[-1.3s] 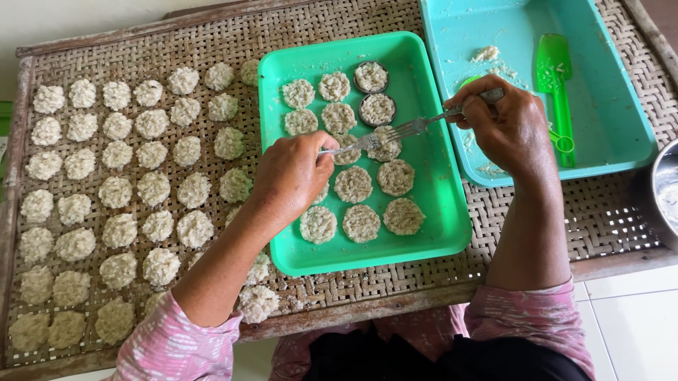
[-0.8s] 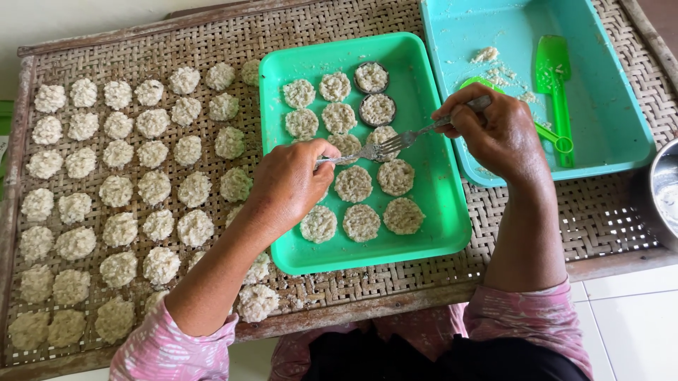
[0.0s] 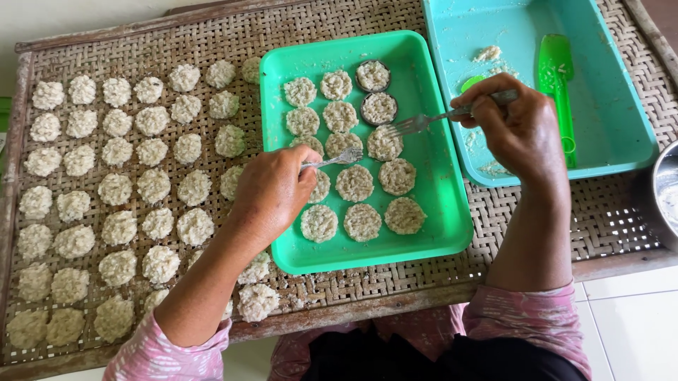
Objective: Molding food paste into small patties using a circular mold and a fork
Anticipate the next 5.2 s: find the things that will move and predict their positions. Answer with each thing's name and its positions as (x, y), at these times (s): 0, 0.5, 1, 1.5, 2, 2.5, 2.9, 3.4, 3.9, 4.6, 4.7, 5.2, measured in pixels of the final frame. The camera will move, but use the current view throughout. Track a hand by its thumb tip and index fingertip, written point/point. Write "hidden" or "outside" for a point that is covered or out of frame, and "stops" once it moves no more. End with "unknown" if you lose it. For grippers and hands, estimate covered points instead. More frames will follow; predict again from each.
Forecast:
small metal fork: (331, 161) (341, 158) (321, 97) (349, 77) (330, 71) (332, 79) (316, 69) (320, 76) (344, 82) (345, 85) (344, 84) (337, 70)
large metal fork: (435, 117) (434, 125) (433, 64) (415, 61) (414, 59) (405, 59) (396, 55) (397, 68) (426, 60) (421, 70) (420, 71) (416, 60)
left hand: (309, 173)/(311, 161) (321, 172)/(321, 162) (306, 109)/(308, 100) (335, 87)/(340, 83) (318, 87)/(325, 80) (319, 92)/(325, 85) (301, 84)/(308, 76) (307, 90)/(312, 83) (328, 93)/(333, 86) (328, 99)/(335, 93) (326, 99)/(334, 93) (322, 90)/(330, 81)
right hand: (480, 110)/(464, 106) (478, 112)/(461, 109) (466, 67)/(457, 60) (438, 58)/(425, 57) (436, 63)/(423, 62) (425, 63)/(413, 60) (413, 67)/(403, 64) (419, 66)/(409, 67) (451, 60)/(438, 58) (451, 68)/(436, 66) (450, 71)/(436, 68) (444, 66)/(429, 63)

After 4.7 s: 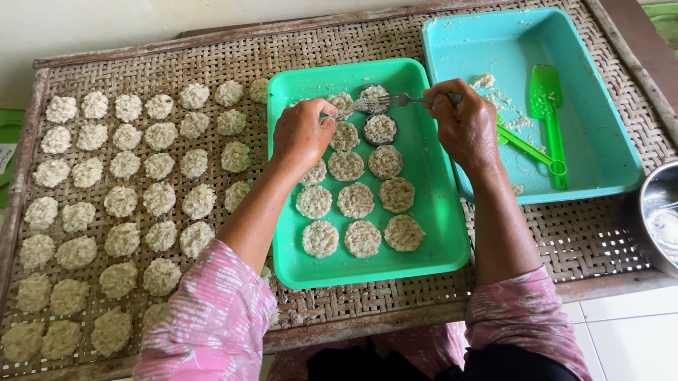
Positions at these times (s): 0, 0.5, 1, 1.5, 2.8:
small metal fork: (344, 110) (338, 97) (349, 100) (340, 96) (344, 108)
large metal fork: (415, 99) (411, 90) (399, 86) (409, 87) (407, 82)
left hand: (328, 124)/(335, 118) (324, 115)/(331, 107) (332, 111)/(335, 104) (325, 109)/(328, 102) (328, 118)/(330, 110)
right hand: (443, 100)/(430, 97) (437, 95)/(423, 92) (419, 95)/(411, 89) (428, 92)/(421, 86) (425, 90)/(418, 84)

